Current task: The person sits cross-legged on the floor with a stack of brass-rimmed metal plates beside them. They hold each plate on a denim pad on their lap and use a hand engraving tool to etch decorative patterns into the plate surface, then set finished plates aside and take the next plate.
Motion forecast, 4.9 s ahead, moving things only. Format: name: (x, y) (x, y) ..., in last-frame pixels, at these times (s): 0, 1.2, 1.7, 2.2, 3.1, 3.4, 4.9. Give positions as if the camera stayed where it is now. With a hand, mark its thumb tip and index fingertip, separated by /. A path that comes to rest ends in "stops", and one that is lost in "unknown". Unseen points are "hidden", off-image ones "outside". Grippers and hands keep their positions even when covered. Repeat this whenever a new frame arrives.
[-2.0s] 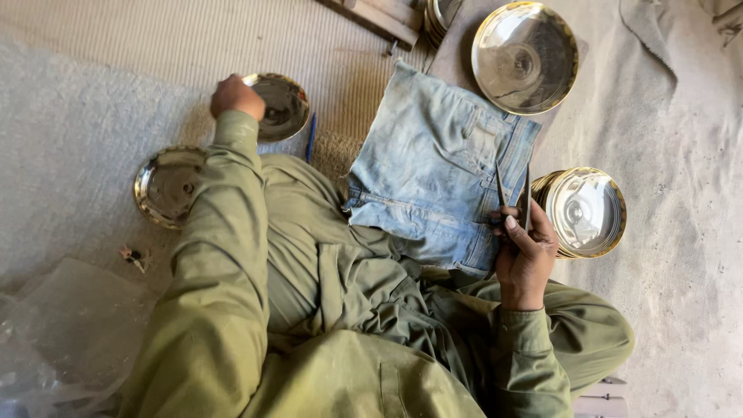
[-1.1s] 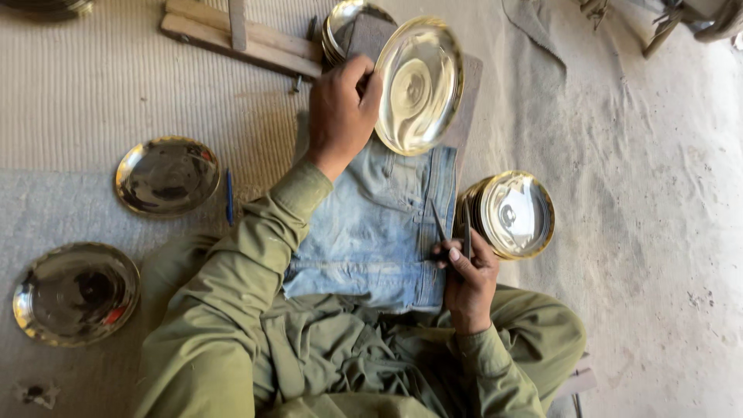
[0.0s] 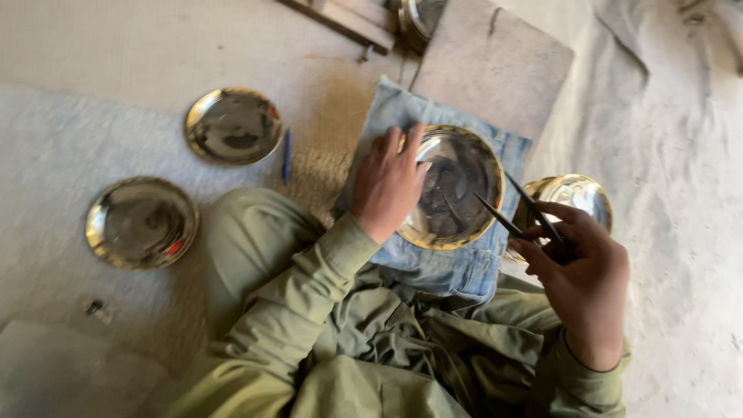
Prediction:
metal engraving dividers: (525, 221) (471, 202) (445, 181) (438, 205) (459, 208) (459, 209) (690, 223)
brass-rimmed metal plate: (445, 187) (446, 185) (442, 186) (447, 187) (448, 187) (453, 189) (233, 65)
left hand: (429, 169)/(419, 125) (443, 200)/(419, 116) (405, 162)/(397, 147) (408, 156)/(395, 159) (413, 163)/(392, 159) (413, 142)/(400, 161) (167, 68)/(138, 41)
right hand: (517, 244)/(536, 205) (464, 220)/(474, 182) (467, 198)/(451, 182) (463, 225)/(443, 220) (492, 228)/(449, 227) (499, 235)/(459, 233) (679, 225)/(700, 219)

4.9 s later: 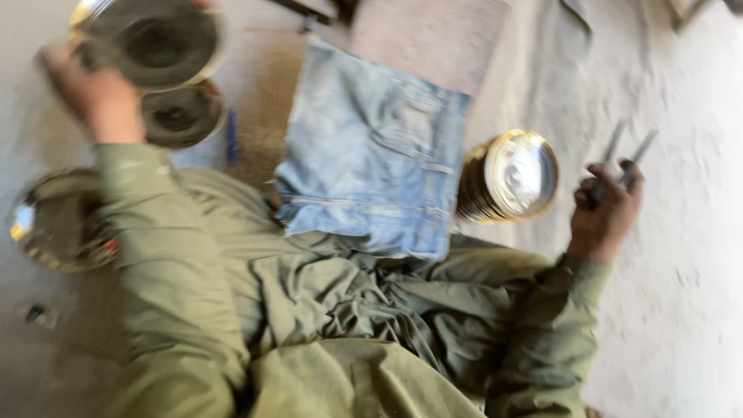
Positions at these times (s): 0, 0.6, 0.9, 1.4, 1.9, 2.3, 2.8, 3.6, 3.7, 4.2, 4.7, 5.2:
metal engraving dividers: (615, 166) (583, 193) (595, 191) (703, 165) (500, 149) (435, 173) (432, 171) (418, 156) (407, 153) (397, 173) (409, 176) (409, 177)
brass-rimmed metal plate: (149, 37) (175, 110) stops
brass-rimmed metal plate: (521, 173) (521, 173) (531, 180) (553, 141) (394, 154) (394, 148) (393, 149) (394, 150) (392, 152) (393, 152) (404, 157) (405, 156)
left hand: (74, 43)/(33, 13) (156, 129)/(143, 117) (181, 65)/(163, 42) (386, 108)/(387, 78) (379, 136)/(369, 94) (407, 177)/(379, 89) (405, 175)/(378, 91) (389, 150)/(372, 96) (363, 145)/(353, 132) (356, 120)/(348, 131) (390, 99)/(383, 103) (350, 142)/(344, 150)
right hand: (605, 168)/(624, 161) (555, 188)/(573, 194) (576, 196)/(591, 193) (634, 167)/(680, 148) (483, 153)/(485, 156) (432, 191)/(443, 157) (428, 191)/(436, 154) (423, 167)/(421, 145) (421, 161)/(416, 157) (420, 193)/(406, 192) (438, 203)/(415, 198) (439, 202)/(421, 204)

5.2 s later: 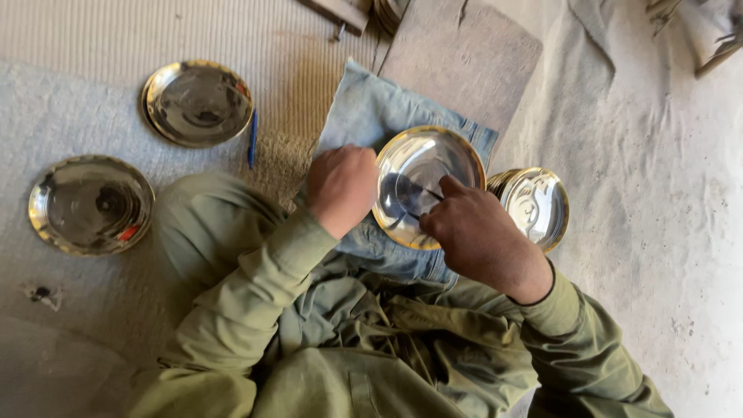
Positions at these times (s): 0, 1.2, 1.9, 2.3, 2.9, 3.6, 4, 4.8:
metal engraving dividers: (430, 207) (442, 208) (614, 215) (588, 214) (688, 251) (476, 212) (452, 212) (476, 220)
brass-rimmed metal plate: (428, 187) (425, 186) (192, 100) (199, 97) stops
brass-rimmed metal plate: (535, 209) (535, 209) (535, 209) (535, 209) (553, 186) (429, 196) (427, 195) (428, 187)
left hand: (374, 163)/(366, 170) (470, 150)/(455, 144) (155, 105)/(92, 84) (179, 93)/(149, 74) (402, 115)/(403, 96) (429, 208)/(417, 124) (426, 210)/(412, 123) (428, 197)/(421, 117)
right hand: (457, 236)/(439, 235) (464, 227)/(432, 217) (581, 217)/(602, 224) (567, 223)/(584, 227) (617, 227)/(664, 242) (466, 231)/(495, 196) (445, 233)/(461, 194) (465, 240)/(496, 210)

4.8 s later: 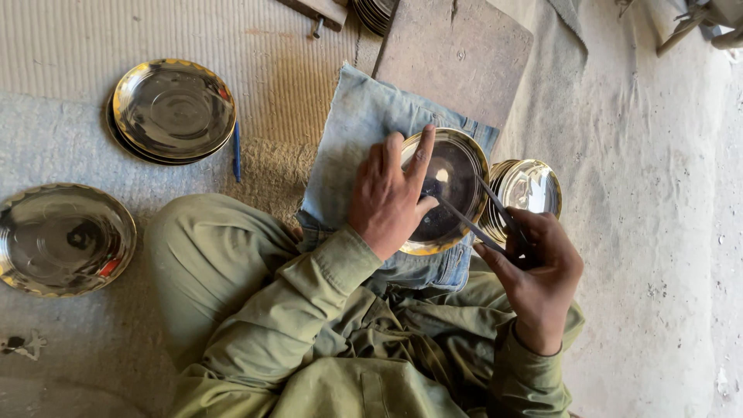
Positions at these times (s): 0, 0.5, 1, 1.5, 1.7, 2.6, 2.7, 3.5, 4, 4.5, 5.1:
metal engraving dividers: (488, 223) (473, 209) (458, 204) (458, 203) (457, 204) (450, 198) (448, 196) (423, 204) (436, 198) (466, 206) (453, 196)
left hand: (433, 201)/(427, 123) (428, 197)/(417, 115) (423, 194)/(411, 114) (423, 193)/(409, 115) (424, 193)/(411, 115) (424, 193)/(408, 114) (424, 192)/(402, 115) (386, 132)/(374, 138) (386, 187)/(374, 128) (432, 202)/(398, 118) (429, 195)/(398, 117)
right hand: (478, 243)/(507, 212) (458, 233)/(487, 197) (442, 223)/(468, 187) (441, 222)/(466, 187) (443, 219)/(464, 189) (445, 218)/(455, 182) (442, 215)/(447, 183) (449, 226)/(432, 225) (453, 211)/(427, 199) (459, 226)/(468, 179) (450, 218)/(453, 175)

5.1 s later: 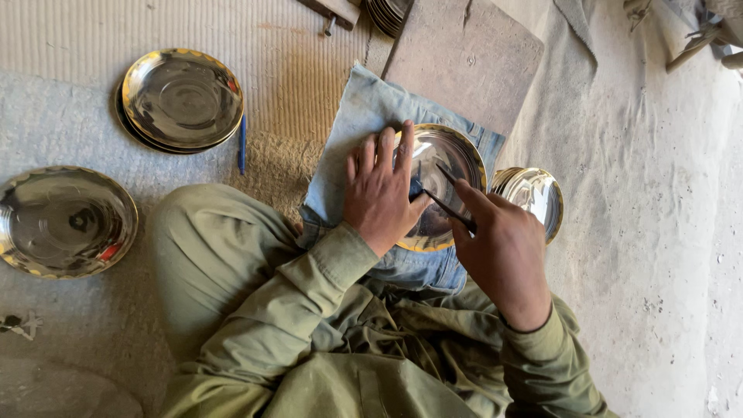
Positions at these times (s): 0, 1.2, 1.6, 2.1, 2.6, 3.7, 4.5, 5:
metal engraving dividers: (455, 200) (426, 198) (431, 209) (438, 207) (442, 208) (582, 203) (635, 223) (517, 191)
brass-rimmed metal plate: (432, 187) (429, 192) (432, 192) (429, 189) (430, 192) (179, 95) stops
brass-rimmed metal plate: (532, 207) (532, 207) (532, 207) (532, 207) (532, 207) (532, 207) (594, 223) (445, 190)
left hand: (431, 198)/(405, 119) (379, 202)/(358, 209) (384, 149)/(370, 165) (374, 169)/(361, 171) (374, 175)/(360, 169) (212, 99)/(193, 96) (327, 68)/(321, 70) (413, 158)/(405, 126)
right hand: (451, 221)/(456, 179) (441, 227)/(435, 227) (454, 231)/(444, 236) (455, 231)/(438, 233) (461, 230)/(443, 232) (558, 205)/(566, 208) (625, 217)/(635, 239) (483, 190)/(508, 198)

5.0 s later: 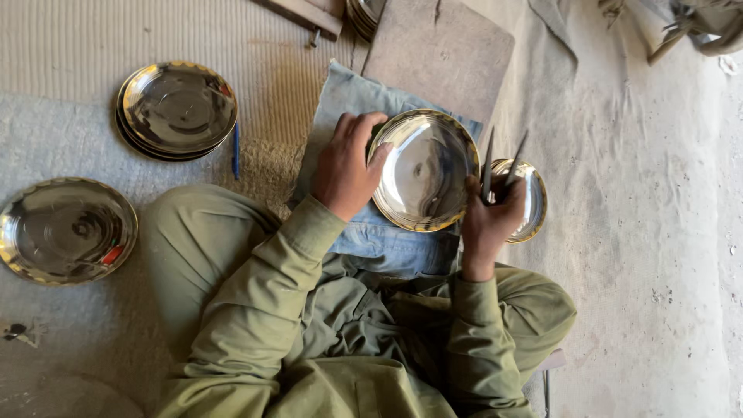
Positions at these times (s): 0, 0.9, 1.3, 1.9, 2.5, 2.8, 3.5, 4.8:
metal engraving dividers: (498, 174) (455, 189) stops
left hand: (394, 146)/(384, 116) (425, 188)/(405, 107) (423, 186)/(405, 104) (425, 186)/(405, 104) (424, 184)/(404, 104) (423, 185)/(405, 104) (421, 183)/(401, 107) (427, 186)/(404, 107)
right hand: (466, 176)/(490, 181) (449, 209)/(463, 170) (449, 205)/(462, 164) (449, 205)/(461, 166) (447, 204)/(459, 166) stops

